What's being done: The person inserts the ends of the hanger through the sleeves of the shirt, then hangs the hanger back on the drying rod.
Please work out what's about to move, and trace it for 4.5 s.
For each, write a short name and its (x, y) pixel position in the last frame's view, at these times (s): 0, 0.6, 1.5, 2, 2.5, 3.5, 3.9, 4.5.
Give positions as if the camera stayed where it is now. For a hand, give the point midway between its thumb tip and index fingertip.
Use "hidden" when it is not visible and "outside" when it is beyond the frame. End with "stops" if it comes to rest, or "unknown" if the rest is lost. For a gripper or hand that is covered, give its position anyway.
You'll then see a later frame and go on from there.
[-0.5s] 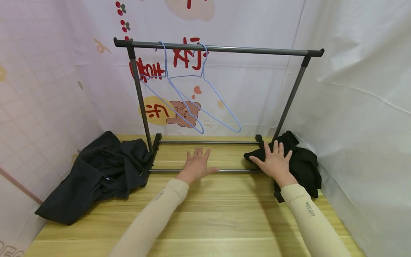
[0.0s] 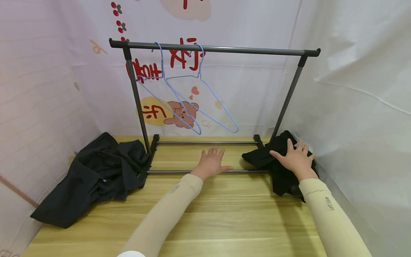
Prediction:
black button-up shirt: (281, 164) (281, 164) (280, 165) (273, 166) (243, 159) (177, 172) (191, 178) (198, 176)
left hand: (230, 158) (251, 161) (265, 170) (257, 170) (218, 147) (160, 142) (178, 159) (174, 172)
right hand: (283, 146) (293, 152) (293, 168) (284, 159) (258, 155) (202, 159) (229, 167) (230, 157)

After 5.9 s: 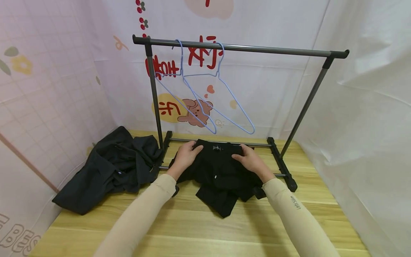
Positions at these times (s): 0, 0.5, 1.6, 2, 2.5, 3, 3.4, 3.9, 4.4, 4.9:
left hand: (201, 145) (190, 161) unknown
right hand: (234, 153) (244, 153) (240, 157) (238, 157) (239, 157) (245, 149) (257, 129) (258, 108) (242, 105) (241, 106)

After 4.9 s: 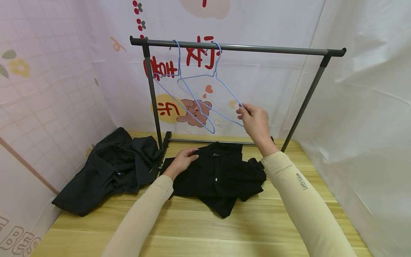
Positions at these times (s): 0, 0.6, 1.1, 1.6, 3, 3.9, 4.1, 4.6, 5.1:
light blue wire hanger: (215, 94) (224, 83) (233, 93) (245, 117) (250, 149) (244, 149) (243, 149) (239, 149) (230, 152)
right hand: (239, 106) (251, 102) (261, 115) (274, 133) (285, 154) (277, 153) (277, 152) (274, 149) (262, 152)

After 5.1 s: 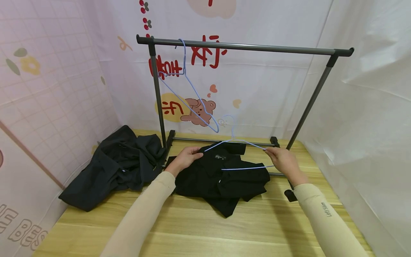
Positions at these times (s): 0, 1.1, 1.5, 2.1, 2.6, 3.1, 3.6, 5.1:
light blue wire hanger: (234, 152) (220, 157) (215, 160) (215, 162) (219, 163) stops
left hand: (204, 153) (206, 150) (207, 149) (209, 151) (215, 152) stops
right hand: (266, 152) (249, 155) (245, 157) (235, 160) (225, 157) (228, 166) (232, 164) (228, 161)

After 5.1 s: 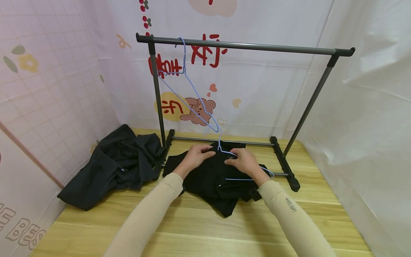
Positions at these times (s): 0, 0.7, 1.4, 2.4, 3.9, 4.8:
black button-up shirt: (217, 176) (225, 172) (224, 172) (220, 173) (228, 163) (226, 162)
light blue wire hanger: (221, 163) (239, 157) (237, 157) (223, 158) (255, 146) (256, 147)
left hand: (215, 151) (194, 154) (203, 147) (213, 149) (177, 134) (159, 139)
right hand: (227, 161) (245, 151) (243, 152) (237, 150) (268, 141) (272, 142)

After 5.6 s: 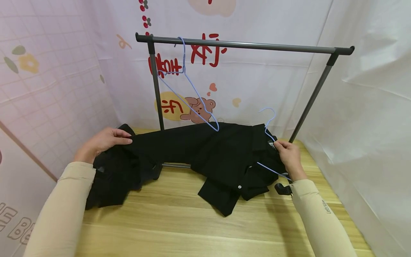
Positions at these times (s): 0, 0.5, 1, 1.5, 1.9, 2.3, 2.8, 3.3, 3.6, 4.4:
black button-up shirt: (227, 158) (225, 163) (224, 164) (223, 168) (223, 172) (220, 173) (221, 170) (220, 171) (218, 171) (222, 170)
light blue wire hanger: (261, 146) (255, 146) (247, 145) (237, 149) (228, 156) (223, 157) (219, 148) (218, 148) (219, 150) (214, 146)
right hand: (277, 142) (270, 143) (261, 143) (250, 145) (242, 148) (241, 149) (246, 152) (242, 160) (239, 160) (259, 148)

